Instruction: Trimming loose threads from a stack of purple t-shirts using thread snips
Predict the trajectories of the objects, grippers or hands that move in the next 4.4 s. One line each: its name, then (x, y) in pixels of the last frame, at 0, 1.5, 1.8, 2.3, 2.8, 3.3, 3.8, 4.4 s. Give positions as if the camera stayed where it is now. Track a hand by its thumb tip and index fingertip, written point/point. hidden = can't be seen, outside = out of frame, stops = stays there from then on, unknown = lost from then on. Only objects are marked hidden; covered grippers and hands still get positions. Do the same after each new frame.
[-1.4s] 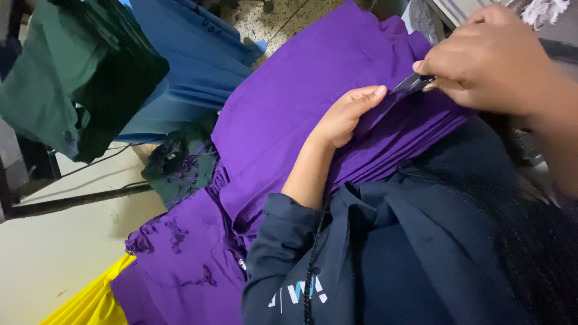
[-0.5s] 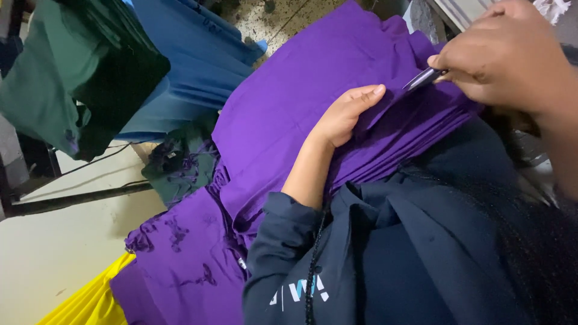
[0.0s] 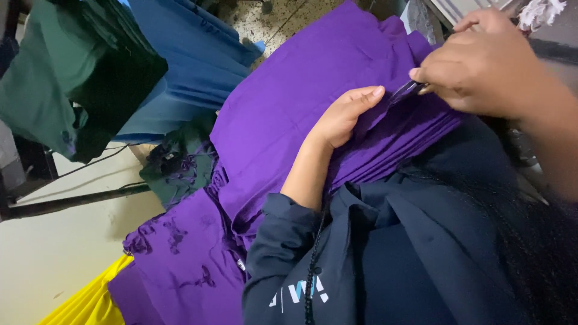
thread snips: (412, 88) (399, 100) (406, 97) (394, 106) (400, 104) (383, 114) (379, 115) (375, 119)
purple t-shirt: (314, 90) (308, 96) (307, 97) (309, 97) (307, 99) stops
left hand: (383, 90)/(397, 102) (382, 97)/(392, 80) (378, 103)/(384, 90) (381, 105)/(388, 89) (378, 102)/(387, 89) (375, 100)/(382, 84) (359, 118)/(367, 103) (360, 113)/(366, 98)
right hand: (425, 70)/(422, 79) (411, 86)/(405, 91) (416, 84)/(414, 92) (405, 93)/(400, 98) (407, 91)/(406, 100) (382, 104)/(391, 109) (383, 105)/(383, 111) (379, 106)/(376, 115)

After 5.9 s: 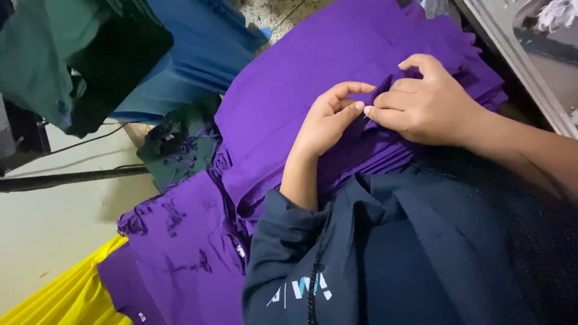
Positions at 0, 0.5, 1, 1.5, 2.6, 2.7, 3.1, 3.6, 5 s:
thread snips: (368, 117) (403, 99) (403, 99) (403, 99) (383, 110) (385, 111) (383, 111) (386, 113) (355, 127)
left hand: (363, 103)/(373, 90) (373, 119)/(385, 98) (371, 117)/(381, 94) (370, 112)/(378, 91) (350, 111)/(361, 97) (351, 111)/(361, 98) (351, 109)/(361, 99) (351, 109)/(361, 99) (346, 107)/(355, 95)
right hand: (375, 102)/(376, 109) (379, 28)/(417, 15) (375, 31)/(367, 34) unknown

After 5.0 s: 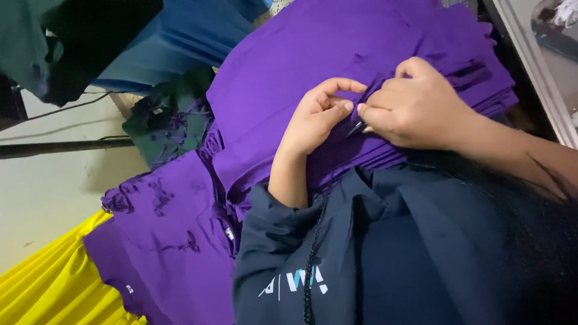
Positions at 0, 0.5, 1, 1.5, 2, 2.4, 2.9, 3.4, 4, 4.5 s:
thread snips: (360, 125) (358, 121) (349, 129) (339, 136) (332, 138) (317, 143) (316, 144) (314, 146) (305, 150) (300, 151)
purple t-shirt: (336, 68) (337, 66) (329, 73) (329, 78) (328, 83) (323, 89) stops
left hand: (353, 104)/(364, 91) (346, 107)/(356, 94) (337, 118)/(342, 107) (333, 115)/(340, 104) (320, 120)/(326, 105) (300, 136)/(308, 125) (301, 135)/(308, 126) (301, 132)/(306, 121) (294, 133)/(297, 122) (282, 148)/(288, 137)
right hand: (359, 108)/(384, 116) (355, 112)/(382, 117) (347, 120)/(358, 119) (334, 131)/(352, 124) (326, 130)/(346, 128) (315, 129)/(334, 134) (316, 131)/(327, 133) (312, 131)/(330, 138) (307, 130)/(320, 142) (299, 134)/(312, 137)

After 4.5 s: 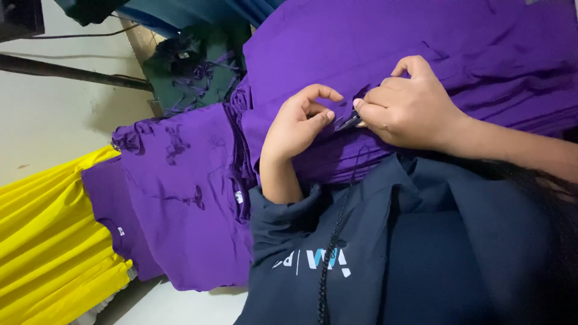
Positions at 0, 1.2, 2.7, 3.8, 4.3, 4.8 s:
right hand: (356, 102)/(369, 108) (356, 114)/(362, 106) (351, 109)/(361, 109) (353, 108)/(361, 107) (352, 111)/(362, 110) (350, 114)/(359, 110)

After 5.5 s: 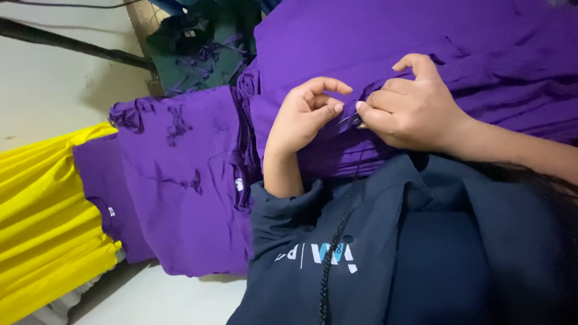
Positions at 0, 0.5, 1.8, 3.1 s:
thread snips: (354, 120) (337, 118) (321, 134) (307, 141)
purple t-shirt: (403, 50) (358, 64) (324, 92) (311, 96)
left hand: (343, 104)/(349, 93) (317, 120)/(321, 105) (309, 127)/(318, 118) (287, 137)/(293, 129)
right hand: (360, 102)/(377, 114) (339, 103)/(353, 109) (319, 122)/(330, 123) (303, 129)/(321, 129)

